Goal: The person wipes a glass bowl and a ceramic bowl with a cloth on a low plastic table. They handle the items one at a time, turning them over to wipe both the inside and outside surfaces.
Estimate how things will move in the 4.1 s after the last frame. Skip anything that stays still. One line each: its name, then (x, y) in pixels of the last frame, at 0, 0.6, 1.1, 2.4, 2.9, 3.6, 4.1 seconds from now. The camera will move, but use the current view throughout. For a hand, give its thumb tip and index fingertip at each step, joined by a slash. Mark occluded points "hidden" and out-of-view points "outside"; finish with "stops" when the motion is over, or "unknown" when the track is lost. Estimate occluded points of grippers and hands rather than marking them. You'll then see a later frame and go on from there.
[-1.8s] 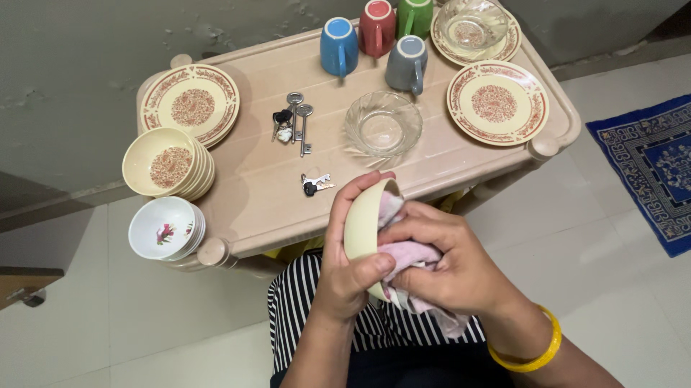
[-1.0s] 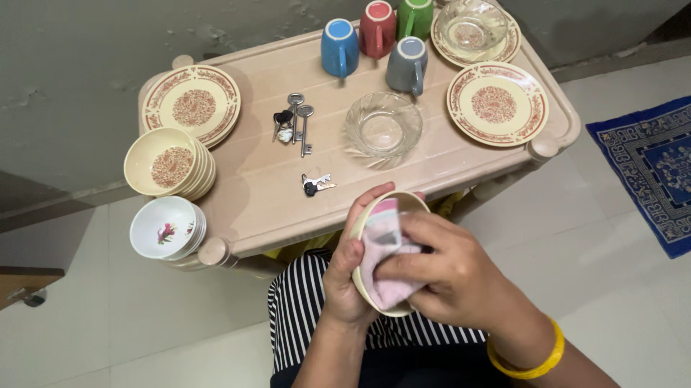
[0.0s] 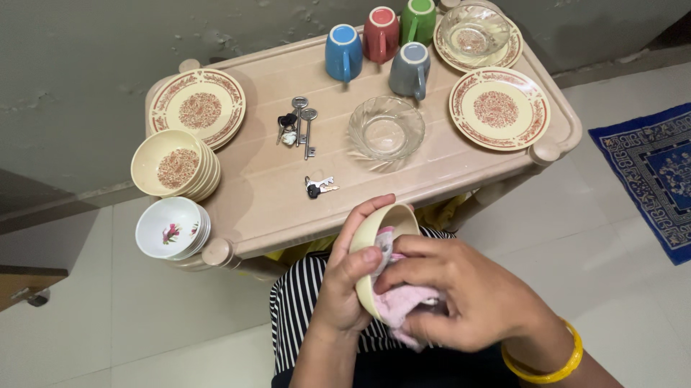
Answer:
cream bowl with red floral pattern: (384, 259) (383, 268) (390, 228) (398, 216) (404, 220) (407, 254) (406, 225)
pink and white cloth: (404, 295) (426, 299) (493, 202) (404, 260) (401, 251) (417, 238) (398, 254)
left hand: (374, 253)/(390, 198) (348, 224)/(379, 201) (340, 229)/(349, 225) (352, 224)/(385, 216) (379, 239)/(400, 231) (362, 259)/(418, 255) (350, 258)/(408, 244)
right hand: (414, 325)/(385, 291) (407, 335)/(400, 294) (462, 224)/(489, 186) (392, 281)/(408, 252) (387, 281)/(393, 243) (416, 260)/(410, 225) (386, 292)/(375, 268)

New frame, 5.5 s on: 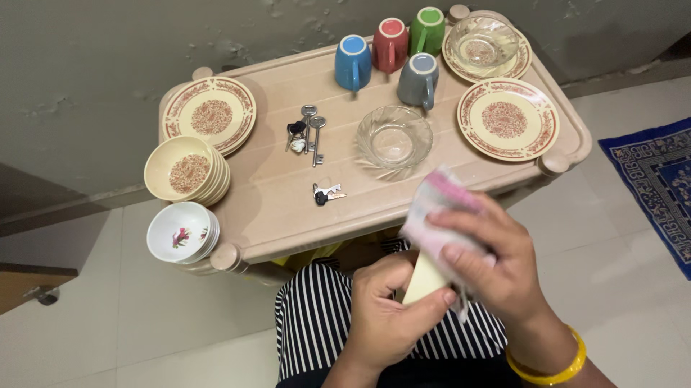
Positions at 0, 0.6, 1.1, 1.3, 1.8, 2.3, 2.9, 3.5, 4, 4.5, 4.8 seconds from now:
cream bowl with red floral pattern: (432, 269) (434, 255) (441, 268) (442, 277) (455, 284) (440, 321) outside (435, 360) (392, 335) (374, 320) (383, 321)
pink and white cloth: (445, 221) (486, 219) (477, 231) (471, 231) (497, 241) (445, 352) outside outside (436, 327) (398, 325) (418, 306)
left hand: (448, 295)/(443, 288) (444, 303)/(441, 260) (454, 315)/(452, 292) (462, 315)/(458, 294) (461, 346)/(462, 312) outside/(474, 350) outside outside/(439, 377) (361, 346)/(384, 303) (344, 327)/(369, 296) (348, 320)/(372, 292)
right hand: (448, 253)/(435, 220) (474, 241)/(473, 191) (489, 233)/(467, 200) (481, 262)/(466, 220) (516, 244)/(486, 205) outside/(447, 354) outside outside (417, 347)/(444, 320) (390, 350)/(396, 324) (413, 324)/(418, 299)

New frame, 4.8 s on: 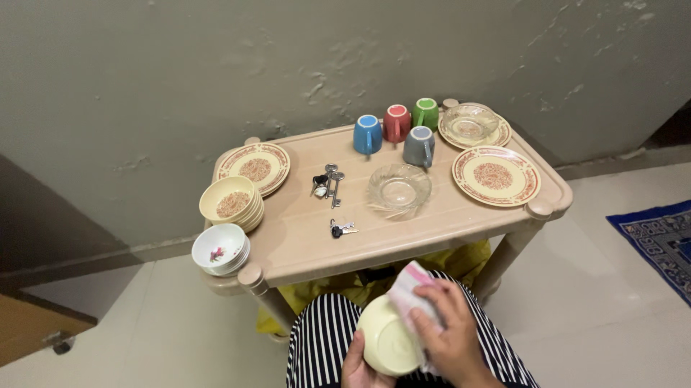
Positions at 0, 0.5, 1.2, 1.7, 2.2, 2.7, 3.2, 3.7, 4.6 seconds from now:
cream bowl with red floral pattern: (390, 335) (390, 337) (396, 346) (405, 333) (393, 343) (403, 346) (404, 347) (404, 349) hidden
pink and white cloth: (416, 299) (409, 302) (410, 309) (422, 341) (386, 305) (395, 301) (427, 332) (393, 302) (426, 330)
left hand: (358, 331)/(380, 310) (382, 356)/(391, 335) outside/(407, 354) (404, 374)/(408, 341) (404, 374)/(411, 338) (412, 385)/(419, 351) (410, 359)/(409, 331) (415, 381)/(419, 354) (406, 362)/(407, 335)
right hand: (412, 314)/(416, 293) (405, 317)/(406, 291) (403, 311)/(401, 291) (367, 371)/(364, 347) (388, 329)/(388, 307) (394, 317)/(392, 298) (367, 361)/(364, 340) (394, 328)/(390, 307) (375, 360)/(369, 338)

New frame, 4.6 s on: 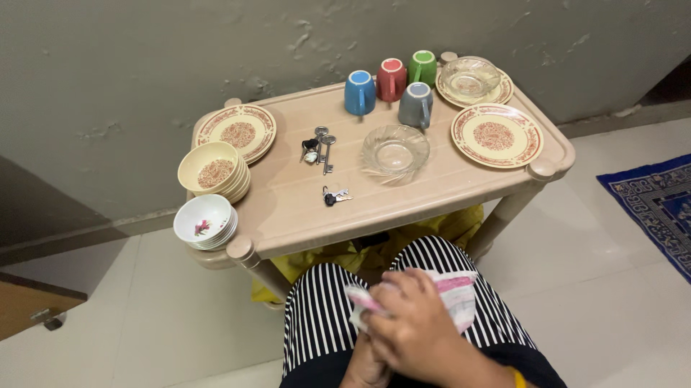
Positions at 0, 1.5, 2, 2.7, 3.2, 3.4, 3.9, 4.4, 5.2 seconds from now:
cream bowl with red floral pattern: hidden (373, 293) (386, 306) (388, 329) (384, 314) stops
pink and white cloth: (426, 300) (402, 287) (434, 296) (387, 298) (376, 310) (370, 313) (387, 324) (380, 300) (387, 321)
left hand: (403, 330)/(403, 304) (379, 329)/(385, 294) (347, 320)/(370, 291) (352, 309)/(389, 287) (332, 311)/(369, 273) (335, 310)/(371, 272) (358, 310)/(379, 267) (353, 313)/(372, 273) (360, 310)/(381, 270)
right hand: (373, 332)/(367, 310) (384, 308)/(386, 279) (431, 281)/(415, 259) (377, 322)/(391, 302) (369, 344)/(363, 324) (371, 341)/(370, 332) (386, 344)/(379, 326) (379, 323)/(378, 307) (390, 340)/(384, 322)

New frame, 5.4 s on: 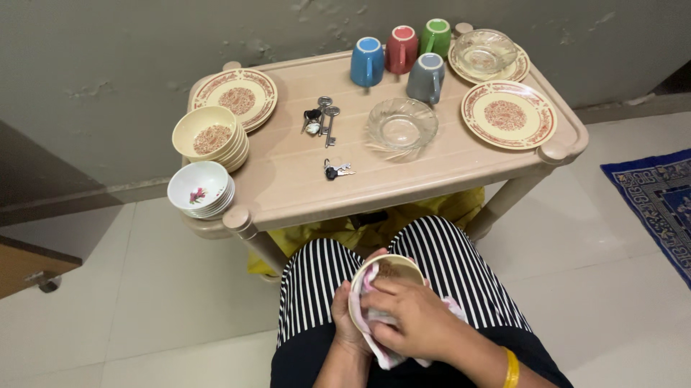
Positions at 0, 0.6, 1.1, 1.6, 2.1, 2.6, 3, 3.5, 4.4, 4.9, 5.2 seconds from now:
cream bowl with red floral pattern: (387, 293) (383, 291) (388, 292) (378, 280) (385, 292) (385, 289) (384, 290) (385, 271) stops
pink and white cloth: (380, 313) (385, 280) (406, 293) (472, 307) (388, 286) (384, 284) (387, 314) (395, 281) (383, 265) (379, 282) (386, 257)
left hand: (347, 284)/(385, 254) (358, 278)/(384, 249) (363, 279)/(387, 254) (359, 283)/(370, 242) (355, 284)/(382, 251) (350, 276)/(383, 257) (355, 290)/(375, 251) (365, 268)/(383, 231) (354, 251)/(382, 229) (347, 254)/(380, 232) (364, 261)/(379, 229)
right hand: (377, 328)/(366, 304) (377, 295)/(381, 257) (378, 306)/(376, 282) (428, 298)/(433, 283) (375, 300)/(389, 282) (381, 306)/(373, 275) (393, 329)/(380, 298) (394, 296)/(389, 272) (376, 278)/(373, 259) (378, 295)/(369, 272) (389, 268)/(383, 245)

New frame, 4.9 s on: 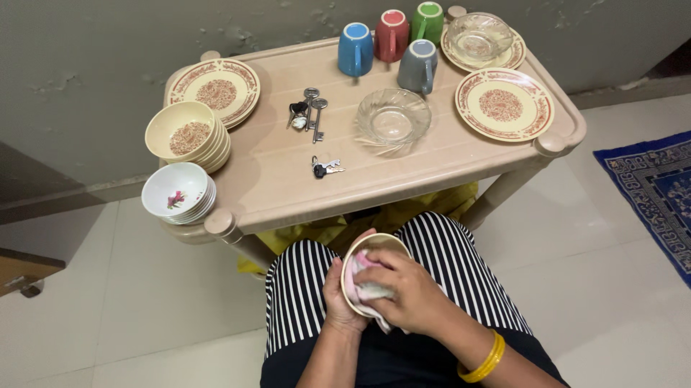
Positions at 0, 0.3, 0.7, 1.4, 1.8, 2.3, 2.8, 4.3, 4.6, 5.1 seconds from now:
cream bowl with red floral pattern: (375, 274) (375, 272) (377, 275) (378, 275) (379, 279) (377, 278) (377, 276) (380, 288) (374, 287) (383, 284)
pink and white cloth: (370, 287) (378, 260) (373, 273) (379, 271) (386, 300) (385, 273) (382, 278) (380, 259) (378, 267) (385, 257)
left hand: (337, 258)/(372, 233) (355, 266)/(370, 230) (347, 263)/(376, 232) (355, 262)/(376, 234) (360, 266)/(379, 237) (361, 269)/(375, 236) (359, 267)/(378, 235) (361, 257)/(384, 245) (351, 255)/(372, 245) (362, 255)/(382, 240)
right hand: (369, 300)/(360, 277) (381, 271)/(374, 248) (369, 286)/(363, 260) (377, 283)/(370, 261) (385, 311)/(374, 290) (384, 285)/(379, 263) (375, 285)/(370, 262) (377, 279)/(372, 267) (373, 284)/(368, 269) (380, 275)/(375, 257)

